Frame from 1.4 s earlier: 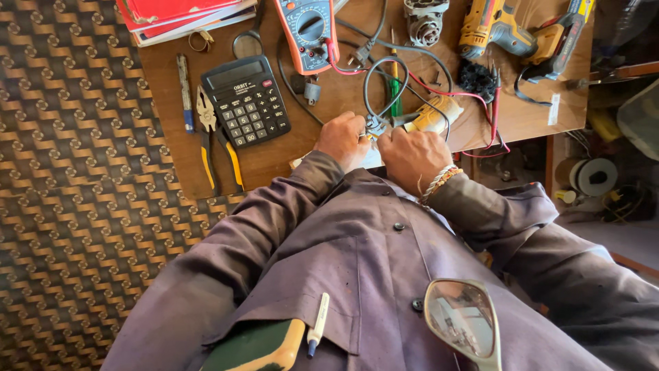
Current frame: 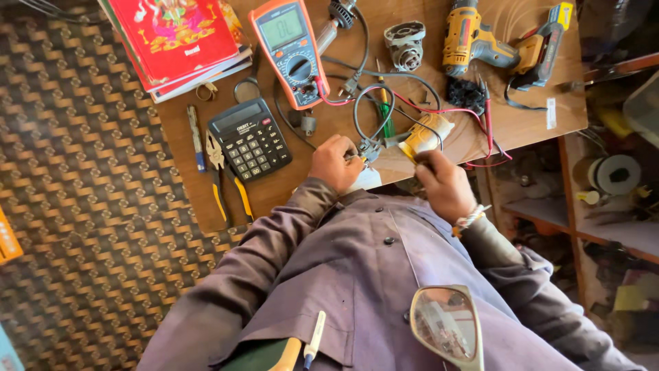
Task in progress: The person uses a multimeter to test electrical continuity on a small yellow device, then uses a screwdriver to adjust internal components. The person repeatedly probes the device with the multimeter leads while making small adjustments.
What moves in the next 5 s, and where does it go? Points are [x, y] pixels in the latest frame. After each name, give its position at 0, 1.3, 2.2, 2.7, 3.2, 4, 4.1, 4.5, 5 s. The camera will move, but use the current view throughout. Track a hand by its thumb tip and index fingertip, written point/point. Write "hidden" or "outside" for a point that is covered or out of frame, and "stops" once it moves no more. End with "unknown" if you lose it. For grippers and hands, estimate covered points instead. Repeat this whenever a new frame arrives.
yellow angle grinder body: [345, 170] [346, 191] [339, 185] [330, 200] [334, 202] [322, 188] stops
yellow-handled screwdriver: [409, 153] hidden outside [477, 141] [442, 114] stops
grey power cord: [374, 111] [374, 111] [374, 111] [374, 111] [374, 111] [368, 124] [368, 123] [366, 124] [360, 126]
left hand: [356, 156]/[352, 155] [361, 156]/[357, 156] [355, 156]/[352, 157] [355, 169]/[351, 167] [347, 171]/[345, 168] [347, 183]/[336, 159] [348, 181]/[334, 158] [354, 172]/[360, 158] [353, 168]/[352, 161]
right hand: [419, 167]/[417, 161] outside outside [488, 157]/[487, 135] [455, 127]/[451, 112] [367, 175]/[373, 171] [366, 176]/[374, 172] [363, 171]/[370, 171] [361, 164]/[366, 163]

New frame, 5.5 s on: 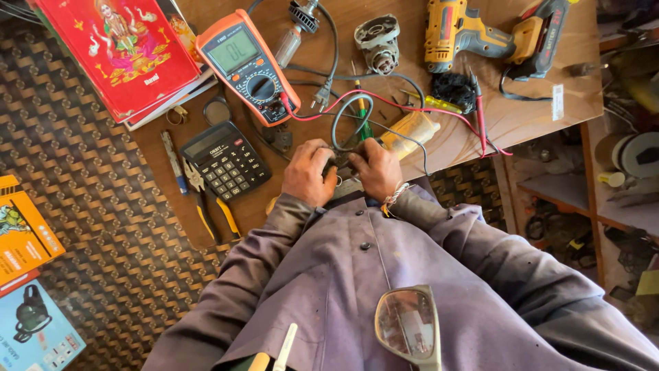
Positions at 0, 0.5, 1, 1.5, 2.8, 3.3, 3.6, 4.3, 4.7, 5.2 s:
black calculator: [226, 162] [226, 162] [226, 162] [226, 162] [226, 162] [232, 161] [222, 160] [129, 83] [125, 64] [125, 64]
blue-handled wire cutter: hidden hidden hidden hidden hidden hidden hidden [216, 169] [225, 161] [255, 162]
grey power cord: [351, 121] [350, 121] [350, 120] [355, 124] [360, 125] [357, 129] [354, 136] [347, 141] [349, 130] [343, 125]
left hand: [334, 169]/[332, 157] [340, 168]/[337, 159] [337, 168]/[336, 157] [345, 174]/[346, 165] [352, 174]/[352, 169] [261, 155]/[179, 140] [242, 149]/[160, 142] [156, 70]/[61, 55] [234, 168]/[201, 150] [248, 173]/[248, 167]
right hand: [351, 154]/[358, 155] [353, 158]/[350, 159] [350, 164]/[347, 150] [349, 176]/[349, 172] [357, 169]/[364, 166] [366, 167]/[368, 167] [365, 172]/[367, 167] [366, 178]/[370, 172] [366, 173]/[369, 166] [378, 195]/[372, 171]

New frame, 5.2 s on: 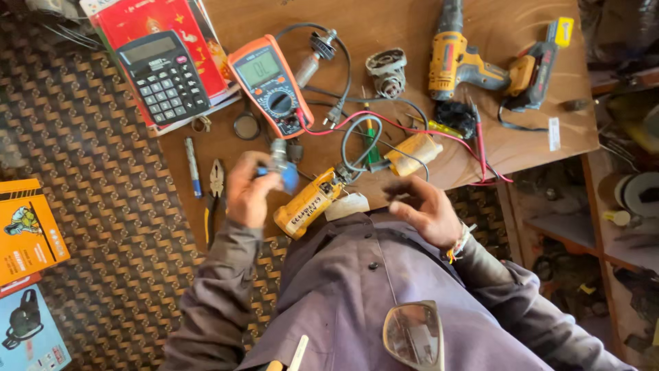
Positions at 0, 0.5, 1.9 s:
blue-handled wire cutter: [279, 167] [482, 209] [380, 224]
grey power cord: [361, 141] [383, 150] [368, 144]
left hand: [272, 178]/[272, 172] [382, 197]/[384, 181] [365, 230]/[372, 216]
right hand: [390, 206]/[385, 186] [464, 206]/[452, 203] [366, 236]/[361, 236]

